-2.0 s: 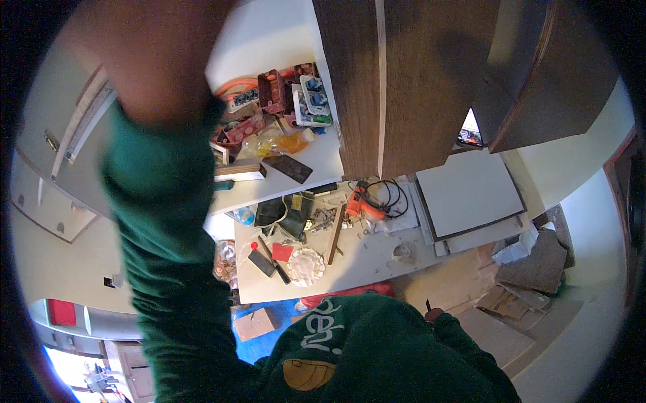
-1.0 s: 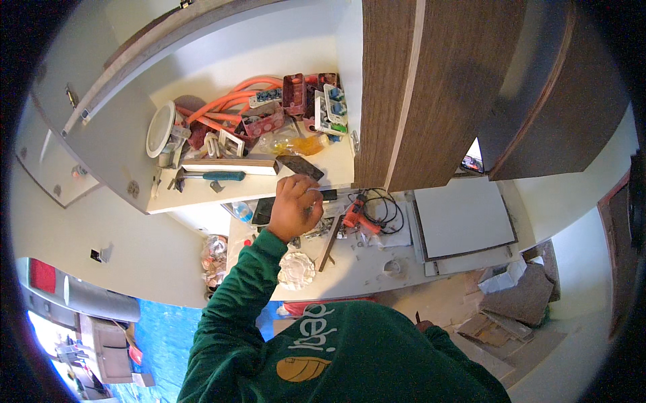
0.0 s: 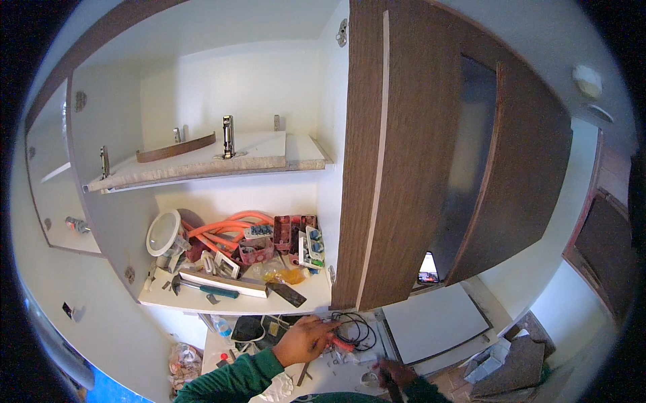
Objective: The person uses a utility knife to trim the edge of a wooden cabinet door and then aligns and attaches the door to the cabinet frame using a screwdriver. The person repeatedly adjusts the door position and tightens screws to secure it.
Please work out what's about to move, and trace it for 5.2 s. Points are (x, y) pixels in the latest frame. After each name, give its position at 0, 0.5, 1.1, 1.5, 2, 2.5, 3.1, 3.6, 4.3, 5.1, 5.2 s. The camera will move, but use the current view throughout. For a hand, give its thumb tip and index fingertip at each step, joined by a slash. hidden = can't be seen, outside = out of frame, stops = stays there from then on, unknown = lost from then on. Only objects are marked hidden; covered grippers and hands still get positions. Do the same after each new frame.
wooden-handled chisel: (391, 384) (354, 121) (338, 87) (336, 80) (329, 74) (323, 75) (331, 79) (328, 76) (322, 74) (327, 73) (327, 73)
left hand: (326, 339)/(336, 323) (359, 160)/(340, 88) (341, 88)/(337, 41) (339, 84)/(340, 41) (331, 82)/(336, 40) (328, 83)/(333, 40) (336, 84)/(337, 45) (333, 82)/(337, 44) (326, 83)/(334, 43) (333, 81)/(339, 41) (333, 81)/(340, 40)
right hand: (381, 361)/(372, 370) (355, 65)/(349, 82) (349, 23)/(359, 38) (349, 25)/(361, 39) (342, 25)/(354, 41) (345, 23)/(353, 39) stops

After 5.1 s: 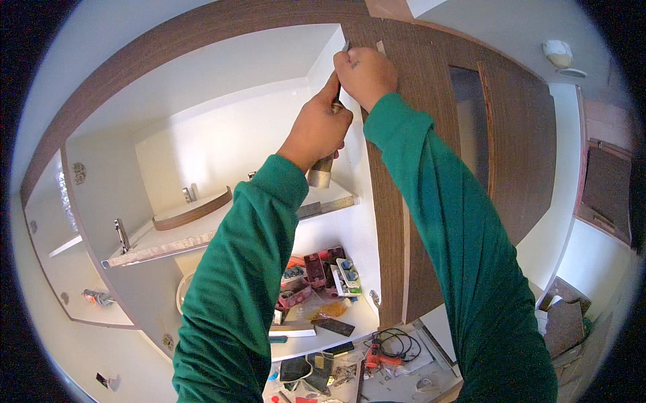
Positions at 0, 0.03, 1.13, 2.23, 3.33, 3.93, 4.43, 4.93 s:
wooden-handled chisel: (335, 109) (335, 109) (335, 100) (338, 95) (338, 90) (334, 90) (335, 87) (337, 83)
left hand: (346, 117)/(339, 75) (346, 117)/(340, 75) (345, 109)/(340, 68) (347, 102)/(341, 62) (348, 97)/(343, 61) (345, 93)/(341, 55) (345, 91)/(342, 55) (354, 84)/(347, 57)
right hand: (339, 54)/(346, 68) (339, 54)/(347, 67) (336, 47)/(345, 58) (337, 42)/(347, 55) (335, 38)/(343, 48) (334, 34)/(343, 45) stops

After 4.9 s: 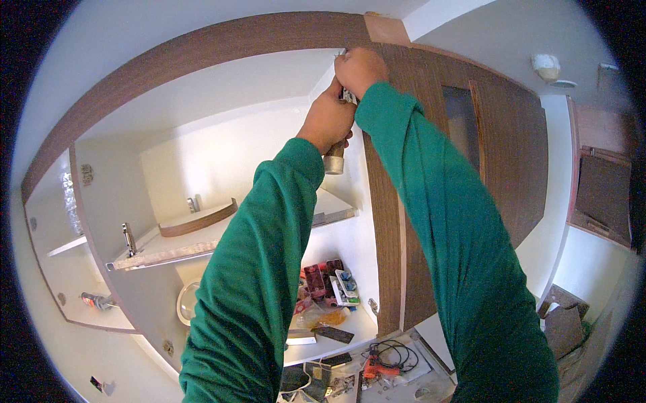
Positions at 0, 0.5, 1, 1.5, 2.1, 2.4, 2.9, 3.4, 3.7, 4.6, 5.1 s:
wooden-handled chisel: (339, 107) (337, 166) (313, 321) (318, 341) (310, 215) (316, 132) (326, 127) (327, 129) (326, 128) (328, 125) (330, 124)
left hand: (355, 108)/(349, 82) (349, 174)/(328, 127) (327, 327)/(300, 289) (330, 351)/(307, 310) (316, 217)/(301, 162) (327, 134)/(320, 94) (341, 117)/(339, 89) (342, 117)/(343, 92) (341, 116)/(341, 89) (342, 112)/(342, 85) (345, 111)/(348, 93)
right hand: (337, 57)/(346, 65) (360, 64)/(364, 69) (344, 50)/(365, 50) (344, 69)/(366, 65) (354, 104)/(351, 117) (327, 82)/(343, 97) (337, 76)/(347, 88) (342, 75)/(348, 88) (340, 73)/(347, 87) (339, 69)/(346, 82) (338, 70)/(348, 80)

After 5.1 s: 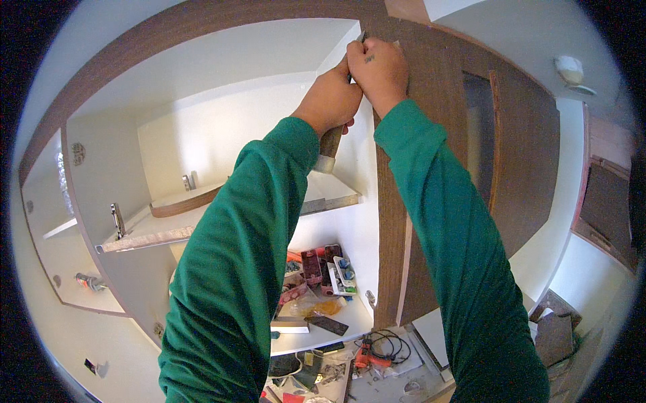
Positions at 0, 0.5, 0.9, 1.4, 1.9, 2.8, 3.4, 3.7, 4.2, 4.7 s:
wooden-handled chisel: (340, 101) (341, 100) (341, 98) (347, 97) (346, 96) (345, 91) (344, 89) (342, 88) (343, 86) (330, 166)
left hand: (358, 88)/(362, 68) (360, 86)/(362, 68) (357, 85)/(360, 63) (359, 81)/(362, 61) (360, 82)/(360, 56) (360, 76)/(362, 58) (360, 73)/(364, 58) (365, 72)/(363, 63) (365, 69)/(364, 62) (343, 164)/(330, 114)
right hand: (352, 44)/(362, 56) (355, 41)/(362, 52) (356, 39)/(362, 50) (356, 37)/(362, 45) (356, 38)/(360, 48) (353, 33)/(358, 42) (355, 30)/(361, 41) (352, 31)/(358, 40) (353, 28)/(359, 37) (389, 24)/(387, 24)

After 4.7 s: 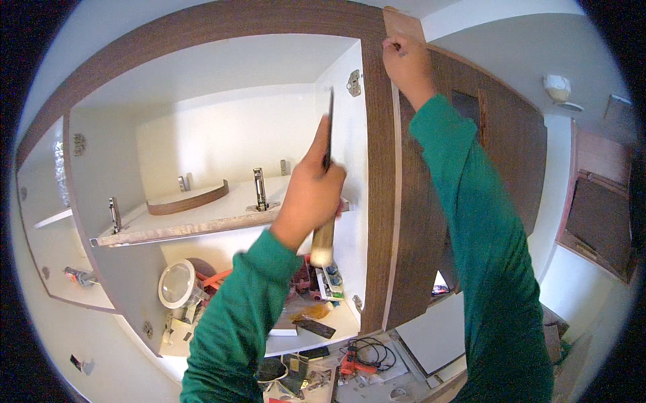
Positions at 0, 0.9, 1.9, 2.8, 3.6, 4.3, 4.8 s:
wooden-handled chisel: (326, 173) (289, 330) (274, 365) (312, 364) (314, 365) (294, 372) (327, 360)
left hand: (339, 172)/(328, 125) (300, 333)/(287, 293) (285, 362)/(264, 327) (323, 361)/(298, 329) (324, 365)/(305, 332) (303, 373)/(286, 338) (336, 357)/(308, 325)
right hand: (387, 43)/(386, 43) (380, 58)/(362, 46) (381, 30)/(383, 33) (380, 52)/(357, 41) (368, 43)/(375, 42) (377, 63)/(385, 63) (343, 358)/(337, 349)

